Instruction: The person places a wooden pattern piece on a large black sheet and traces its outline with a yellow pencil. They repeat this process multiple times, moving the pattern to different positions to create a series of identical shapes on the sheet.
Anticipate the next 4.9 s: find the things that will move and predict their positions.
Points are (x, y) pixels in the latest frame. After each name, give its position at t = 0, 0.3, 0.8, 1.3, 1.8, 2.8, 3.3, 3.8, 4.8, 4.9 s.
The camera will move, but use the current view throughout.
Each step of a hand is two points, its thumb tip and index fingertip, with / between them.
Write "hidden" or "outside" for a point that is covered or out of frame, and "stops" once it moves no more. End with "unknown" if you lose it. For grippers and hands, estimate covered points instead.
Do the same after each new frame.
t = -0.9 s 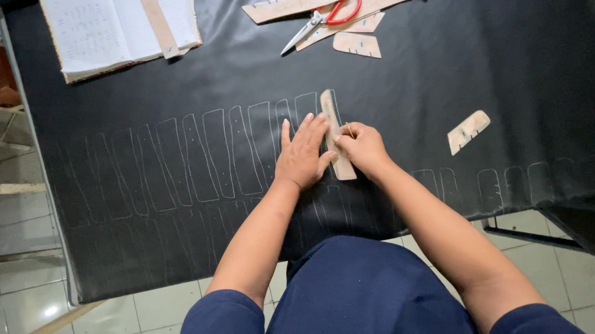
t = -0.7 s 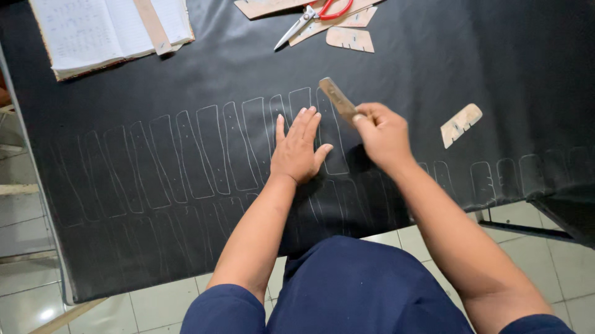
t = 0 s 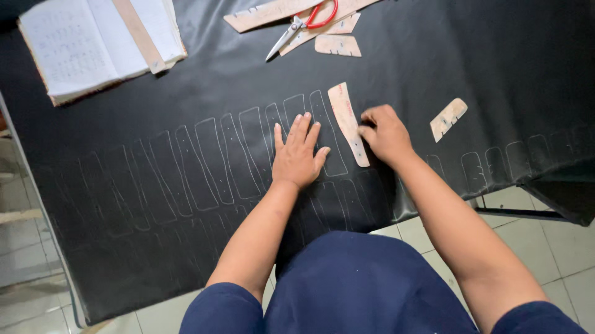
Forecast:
long tapered wooden pattern piece: (349, 123) (350, 124) (339, 122) stops
yellow pencil: hidden hidden hidden hidden hidden hidden (337, 131) (327, 81) (363, 163) (364, 164)
left hand: (327, 149)/(317, 122) (331, 151)/(331, 129) (342, 157)/(333, 135) (340, 157)/(331, 134) unknown
right hand: (360, 128)/(364, 114) (366, 154)/(361, 128) (355, 152)/(351, 126) (352, 152)/(347, 125) (352, 153)/(347, 125) (350, 115)/(348, 112) (333, 125)/(335, 123) (327, 80)/(326, 78) (365, 164)/(363, 162) (367, 167)/(364, 164)

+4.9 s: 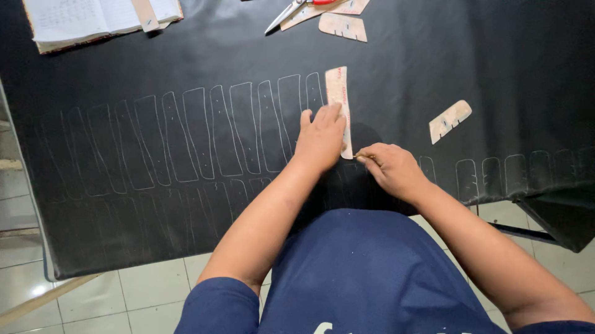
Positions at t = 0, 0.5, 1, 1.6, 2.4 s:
yellow pencil: (359, 157) (350, 157) (336, 115) (355, 132) hidden
left hand: (342, 144)/(342, 120) (337, 138)/(342, 122) (323, 117)/(337, 112) (335, 126)/(333, 118) (345, 135)/(329, 104)
right hand: (362, 160)/(359, 157) (351, 160)/(351, 156) (339, 117)/(338, 113) (355, 137)/(355, 135) (422, 125)/(445, 91)

